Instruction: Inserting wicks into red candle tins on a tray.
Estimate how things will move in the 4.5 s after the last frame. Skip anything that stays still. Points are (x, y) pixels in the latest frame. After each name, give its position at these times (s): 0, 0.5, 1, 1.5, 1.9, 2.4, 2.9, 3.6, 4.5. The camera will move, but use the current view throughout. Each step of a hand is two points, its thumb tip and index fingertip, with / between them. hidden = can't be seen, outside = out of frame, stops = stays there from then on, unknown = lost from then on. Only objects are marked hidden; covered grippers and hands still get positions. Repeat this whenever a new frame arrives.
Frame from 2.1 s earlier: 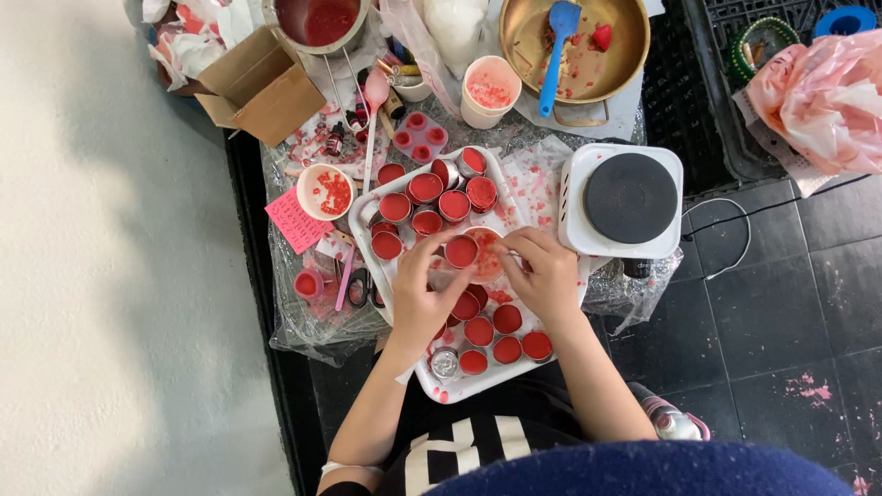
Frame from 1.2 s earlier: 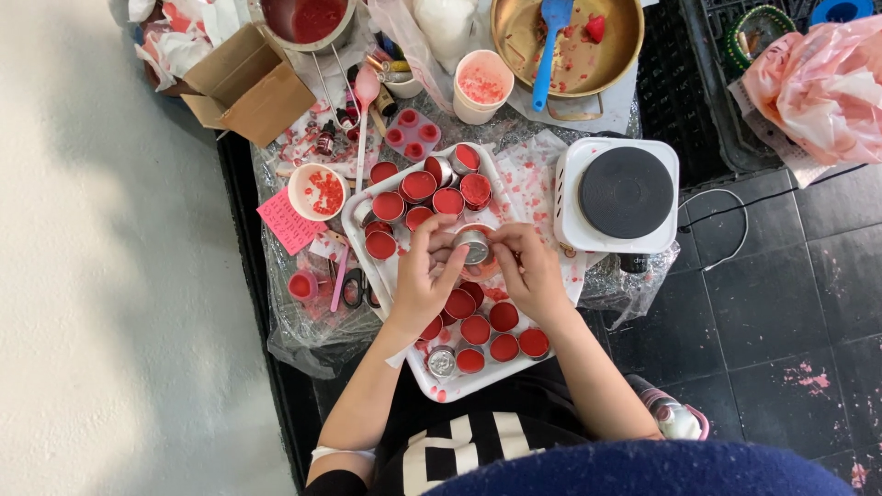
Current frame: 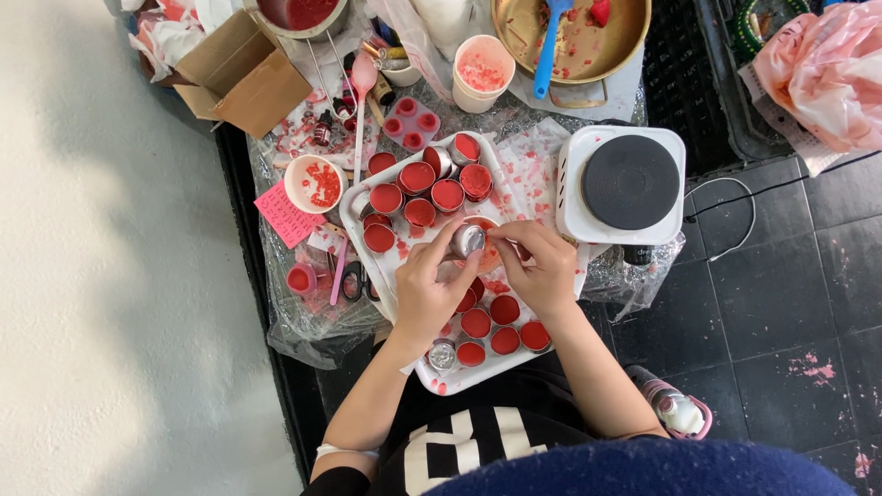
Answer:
small silver tin of red candle wax: (469, 240) (472, 241) (469, 243) (469, 241) (458, 241) (464, 244) (467, 245) (466, 249) (458, 256)
left hand: (477, 255)/(459, 216) (481, 257)/(459, 215) (486, 264)/(465, 222) (483, 262)/(465, 226) (475, 261)/(450, 223) (477, 261)/(452, 231) (479, 262)/(459, 229) (487, 266)/(456, 231) (475, 275)/(442, 245)
right hand: (497, 237)/(494, 231) (496, 244)/(495, 235) (488, 251)/(487, 236) (482, 256)/(487, 249) (494, 245)/(495, 229) (494, 241)/(491, 234) (494, 240)/(493, 231) (490, 243)/(490, 232) (482, 250)/(495, 247)

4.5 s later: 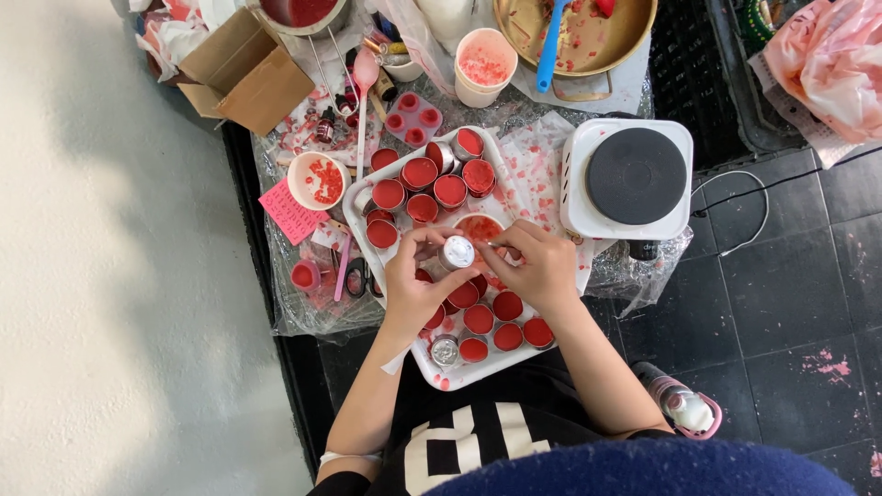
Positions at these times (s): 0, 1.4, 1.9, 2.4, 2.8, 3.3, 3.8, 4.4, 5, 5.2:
small silver tin of red candle wax: (458, 252) (471, 243) (474, 245) (461, 235) (453, 237) (452, 237) (464, 243) (462, 241) stops
left hand: (476, 271)/(442, 241) (482, 259)/(443, 230) (486, 260)/(447, 233) (474, 249)/(439, 220) (466, 255)/(434, 202) (456, 252)/(436, 203) (471, 265)/(453, 215) (469, 261)/(441, 211) (450, 232)/(461, 221) (464, 231)/(469, 224)
right hand: (483, 246)/(496, 243) (485, 252)/(478, 243) (488, 245)/(483, 237) (497, 235)/(492, 225) (486, 239)/(485, 230) (480, 243)/(488, 238) (485, 246)/(484, 231) (504, 234)/(498, 224) (490, 239)/(491, 228) (490, 237)/(490, 228)

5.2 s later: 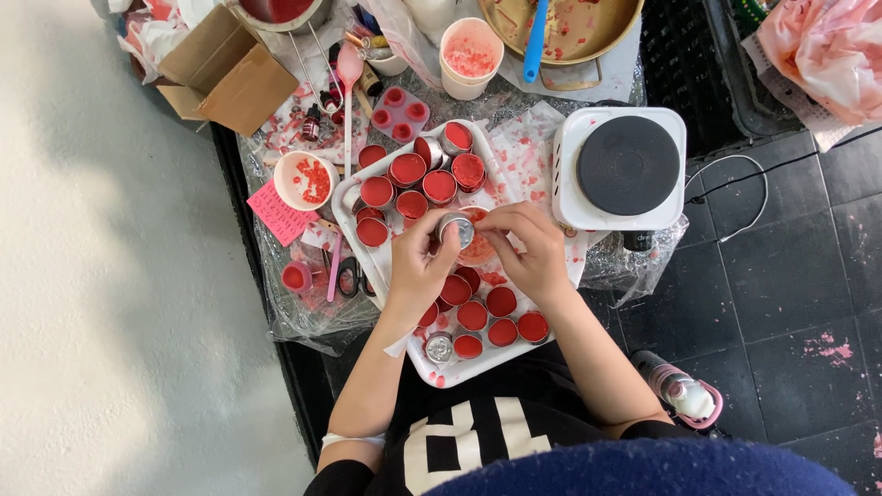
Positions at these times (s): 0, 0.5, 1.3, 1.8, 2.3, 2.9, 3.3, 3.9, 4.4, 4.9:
small silver tin of red candle wax: (456, 230) (459, 223) (459, 213) (465, 213) (472, 220) (470, 231) (463, 227) (468, 232) stops
left hand: (457, 226)/(463, 219) (462, 219)/(468, 212) (460, 212)/(461, 195) (466, 220)/(459, 198) (475, 231)/(467, 200) (467, 234)/(465, 207) (465, 234)/(459, 205) (476, 241)/(472, 210) (469, 235)/(461, 203) (477, 240)/(471, 205)
right hand: (484, 232)/(484, 223) (491, 228)/(489, 219) (495, 226)/(493, 219) (493, 228)/(494, 215) (498, 220)/(500, 214) (499, 225)/(493, 208) (490, 227)/(498, 215) (491, 232)/(491, 220) (496, 222)/(493, 211) (486, 233)/(488, 219)

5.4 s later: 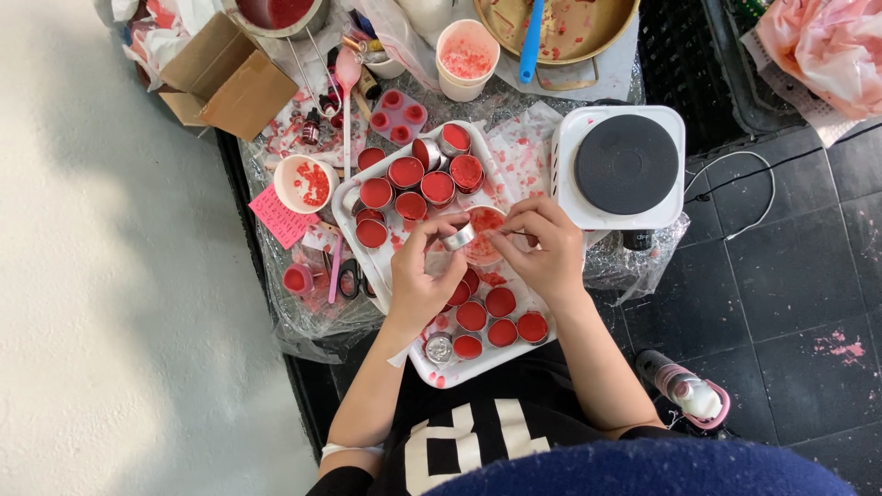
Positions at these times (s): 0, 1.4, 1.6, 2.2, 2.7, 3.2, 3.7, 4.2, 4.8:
left hand: (461, 250)/(453, 230) (473, 248)/(474, 224) (474, 249)/(475, 225) (475, 246)/(475, 221) (476, 246)/(474, 223) (479, 246)/(474, 222) (478, 244)/(468, 207) (471, 250)/(461, 204) (473, 250)/(459, 208)
right hand: (494, 233)/(504, 227) (493, 239)/(488, 231) (493, 241)/(487, 234) (493, 240)/(491, 233) (493, 237)/(495, 232) (496, 241)/(492, 235) (498, 234)/(499, 228) (485, 234)/(487, 221) (483, 231)/(494, 226)

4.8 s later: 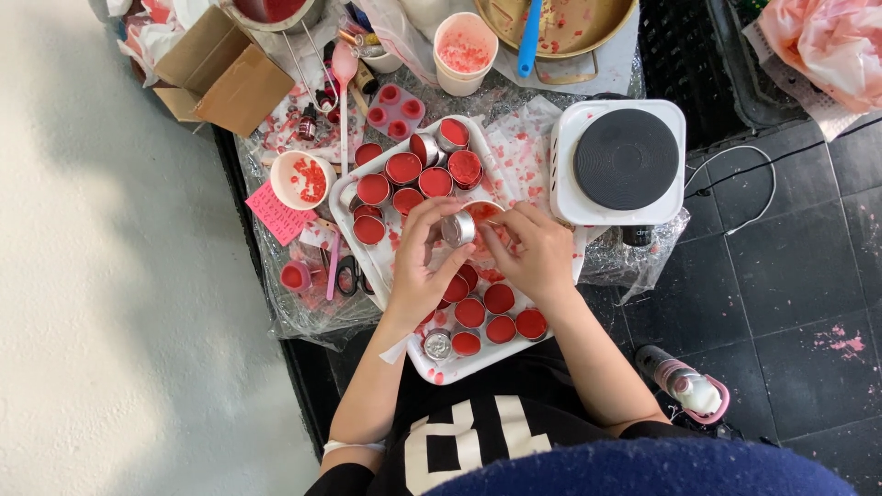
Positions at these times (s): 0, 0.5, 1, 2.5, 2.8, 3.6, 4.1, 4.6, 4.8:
small silver tin of red candle wax: (458, 229) (460, 225) (457, 223) (459, 231) (461, 230) (456, 224) (457, 225) (465, 232) (476, 244)
left hand: (471, 247)/(457, 205) (475, 243)/(457, 201) (471, 244)/(454, 203) (474, 246)/(451, 211) (475, 247)/(455, 213) (458, 244)/(441, 196) (468, 242)/(456, 199) (476, 250)/(463, 205) (487, 264)/(478, 216)

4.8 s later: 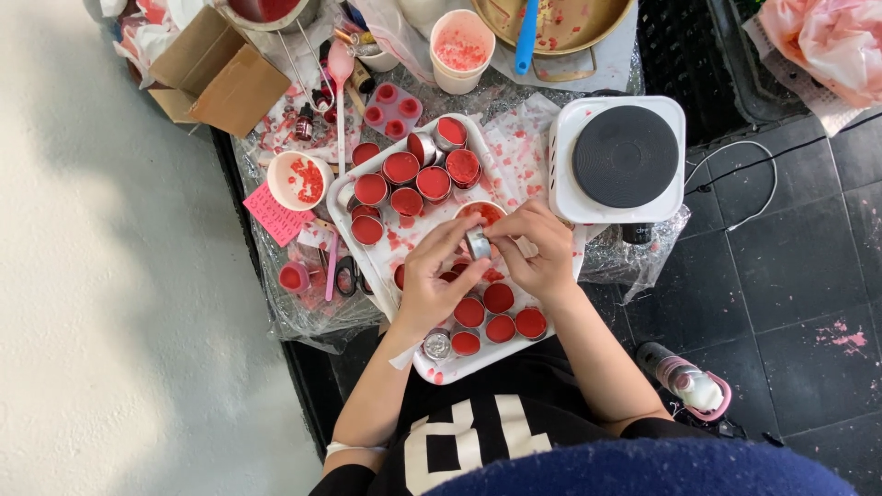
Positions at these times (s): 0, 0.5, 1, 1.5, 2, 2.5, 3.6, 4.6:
small silver tin of red candle wax: (477, 244) (464, 233) (466, 238) (464, 233) (451, 251) (453, 257) (454, 248) (450, 245)
left hand: (487, 263)/(478, 215) (473, 253)/(460, 207) (474, 256)/(463, 210) (453, 245)/(463, 211) (434, 232)/(464, 237) (442, 233)/(467, 248) (445, 227)/(452, 235) (436, 222)/(447, 228)
right hand: (492, 234)/(493, 230) (489, 249)/(488, 243) (488, 242)/(489, 237) (489, 241)/(489, 234) (479, 244)/(482, 239) (479, 246)/(476, 240) (474, 240)/(470, 231) (469, 240)/(463, 231)

